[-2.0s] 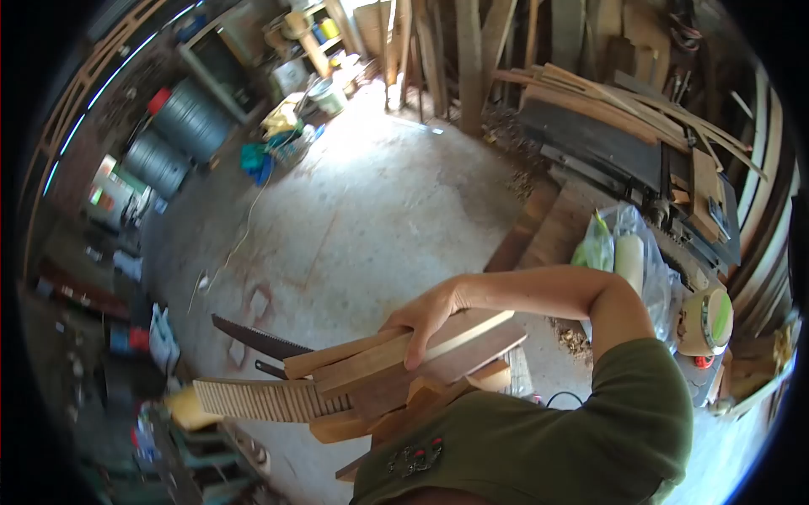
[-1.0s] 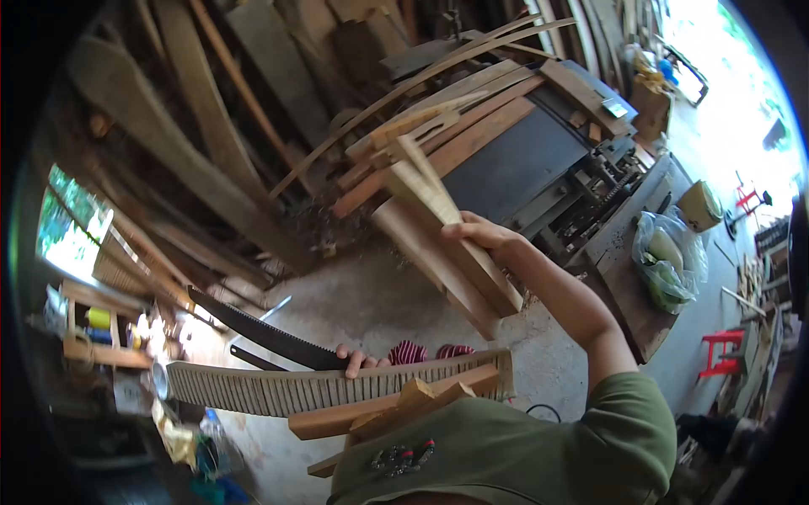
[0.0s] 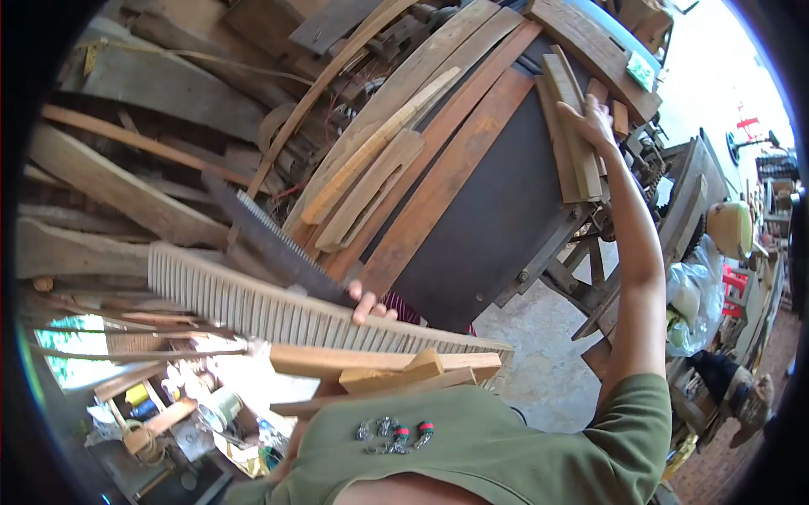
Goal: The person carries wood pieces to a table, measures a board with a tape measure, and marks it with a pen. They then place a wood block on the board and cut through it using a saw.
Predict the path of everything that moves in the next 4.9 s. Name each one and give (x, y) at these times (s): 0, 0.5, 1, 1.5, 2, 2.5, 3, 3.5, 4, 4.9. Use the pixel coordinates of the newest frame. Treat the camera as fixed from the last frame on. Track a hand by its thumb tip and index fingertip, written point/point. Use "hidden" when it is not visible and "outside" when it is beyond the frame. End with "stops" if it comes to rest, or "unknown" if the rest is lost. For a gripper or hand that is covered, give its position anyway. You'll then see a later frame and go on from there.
bundle of grooved plank, wood blocks and saw: (335, 328) (338, 252) (413, 165) (463, 162) (480, 154) (489, 160) (475, 158) (454, 138) stops
left hand: (329, 309)/(352, 295) (314, 254)/(378, 247) (398, 144)/(436, 153) (461, 95)/(487, 116) (467, 103)/(465, 114) (460, 116)/(452, 100) (440, 258)/(445, 207) (561, 467)/(588, 465) (671, 433)/(688, 431) (759, 210)/(754, 192)
right hand: (559, 106)/(590, 98) (368, 378)/(372, 298) (422, 256)/(446, 200) (491, 184)/(482, 172) (504, 189)/(503, 175) (509, 205)/(531, 196) (462, 339)/(479, 322) (542, 450)/(534, 452) (622, 420)/(620, 416) (746, 239)/(744, 237)

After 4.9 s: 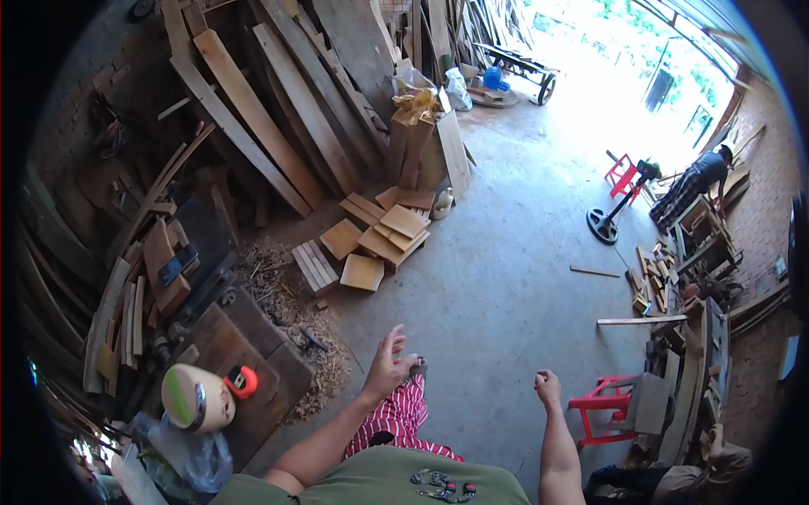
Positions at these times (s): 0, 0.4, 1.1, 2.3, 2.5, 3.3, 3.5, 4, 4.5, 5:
left hand: (415, 357)/(399, 326) (484, 195)/(471, 183) (450, 170)/(441, 173) (499, 90)/(497, 92) (518, 71)/(515, 72) (543, 64)/(536, 61) (542, 63)/(535, 62) (542, 65)/(536, 65) (541, 67)/(536, 68) (547, 62)/(541, 65)
right hand: (539, 375)/(538, 372) (518, 343)/(519, 345) (545, 136)/(544, 138) (542, 75)/(542, 77) (550, 80)/(550, 82) (555, 67)/(554, 69) stops

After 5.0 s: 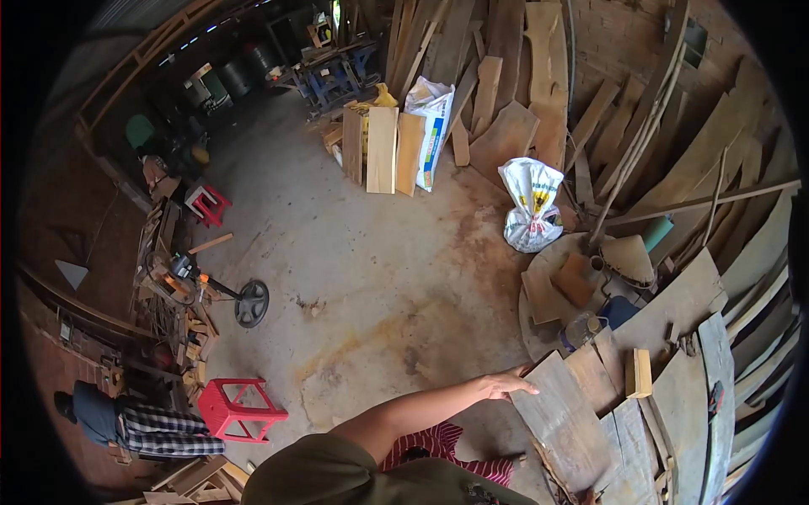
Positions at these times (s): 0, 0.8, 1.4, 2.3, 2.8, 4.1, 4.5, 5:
wide gray-brown wooden board: (566, 423) (480, 342) (389, 238) (290, 168) (256, 148) (240, 103) (244, 95) (257, 78)
small tool with dark blade and wood block: hidden hidden (471, 228) (326, 135) (280, 120) (255, 86) (255, 77) (267, 68)
left hand: (538, 393)/(540, 370) (360, 300)/(387, 281) (315, 214)/(322, 208) (246, 163)/(249, 164) (223, 149)/(225, 151) (216, 108)/(220, 109) (221, 101)/(223, 103) (239, 84)/(241, 86)
right hand: (592, 483)/(589, 486) (563, 344)/(554, 326) (467, 216)/(466, 219) (317, 138)/(321, 140) (273, 120)/(278, 124) (249, 86)/(252, 89) (251, 77)/(253, 79) (263, 68)/(264, 70)

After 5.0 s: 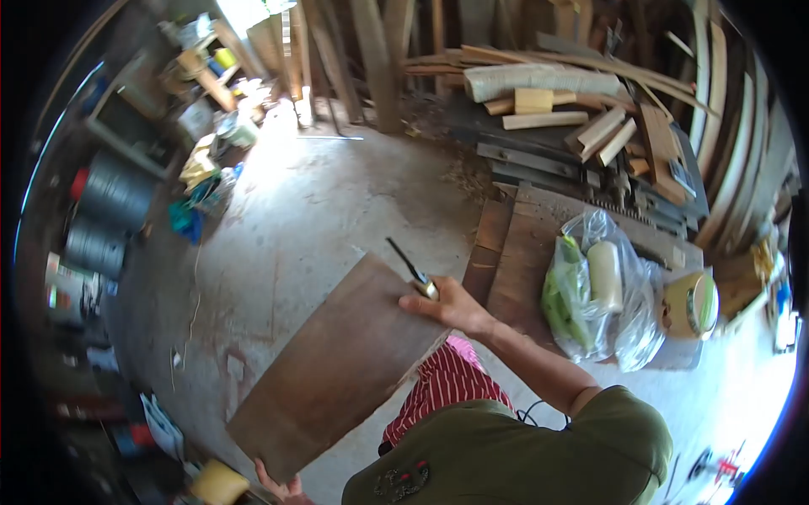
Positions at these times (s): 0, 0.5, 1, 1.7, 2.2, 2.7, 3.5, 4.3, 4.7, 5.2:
wide gray-brown wooden board: (339, 366) (340, 183) (370, 137) (455, 137) (484, 142) (506, 143) (510, 133) stops
small tool with dark blade and wood block: (417, 274) (422, 175) (353, 175) (460, 168) (507, 168) (548, 165) (554, 121) stops
left hand: (255, 461)/(261, 447) (242, 225)/(242, 213) (300, 101)/(319, 106) (389, 104)/(400, 115) (414, 113)/(421, 127) (436, 122)/(440, 136) (447, 119)/(436, 136) (408, 108)/(403, 112) (395, 136)/(395, 141) (391, 178)/(398, 178)
right hand: (405, 302)/(419, 305) (420, 150)/(411, 156) (372, 157)/(376, 158) (485, 146)/(489, 157) (527, 145)/(525, 155) (552, 141)/(551, 155) (544, 120)/(560, 120) (467, 118)/(467, 125) (553, 243)/(577, 234) (634, 292)/(641, 294)

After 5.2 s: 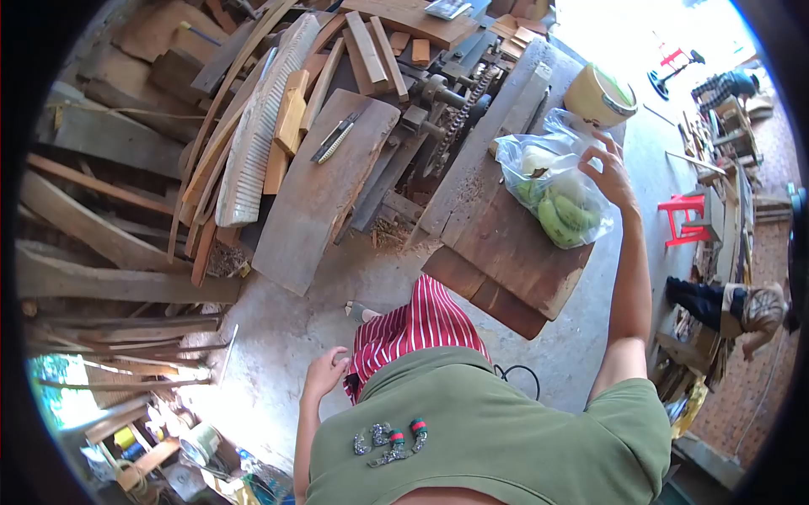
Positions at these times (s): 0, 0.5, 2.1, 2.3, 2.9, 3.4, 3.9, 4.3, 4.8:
clear plastic bag of vegetables: (556, 187) (575, 194) outside outside outside outside outside outside hidden
left hand: (348, 361)/(345, 351) (356, 366)/(355, 360) (452, 494)/(450, 491) (461, 501)/(459, 497) outside outside outside outside outside
right hand: (584, 162)/(588, 156) (598, 160)/(599, 164) outside outside outside outside outside outside outside

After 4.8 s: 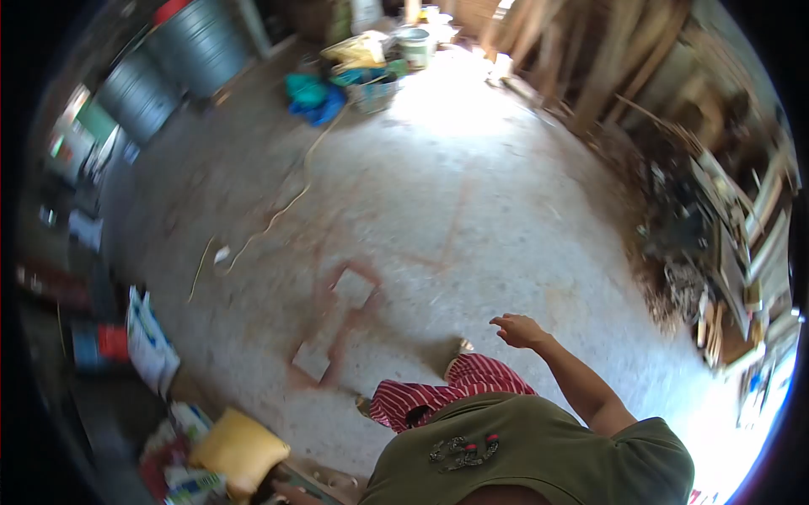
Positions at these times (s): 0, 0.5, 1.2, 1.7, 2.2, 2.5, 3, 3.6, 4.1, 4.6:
cream container with green-striped lid: hidden (754, 293) (754, 293) (755, 291) (751, 286) (734, 243) (656, 233) (487, 458) outside outside
left hand: (293, 463)/(305, 467) (416, 231)/(415, 239) (692, 198)/(687, 199) (755, 267)/(750, 273) (754, 262)/(749, 268) (734, 211)/(732, 228) (637, 224)/(642, 229) (479, 465)/(473, 444) outside outside
right hand: (499, 334)/(492, 324) (622, 246)/(619, 246) (722, 249)/(723, 247) (755, 317)/(752, 317) (750, 295)/(748, 298) (739, 251)/(737, 251) (681, 209)/(665, 207) (552, 461)/(524, 437) outside outside

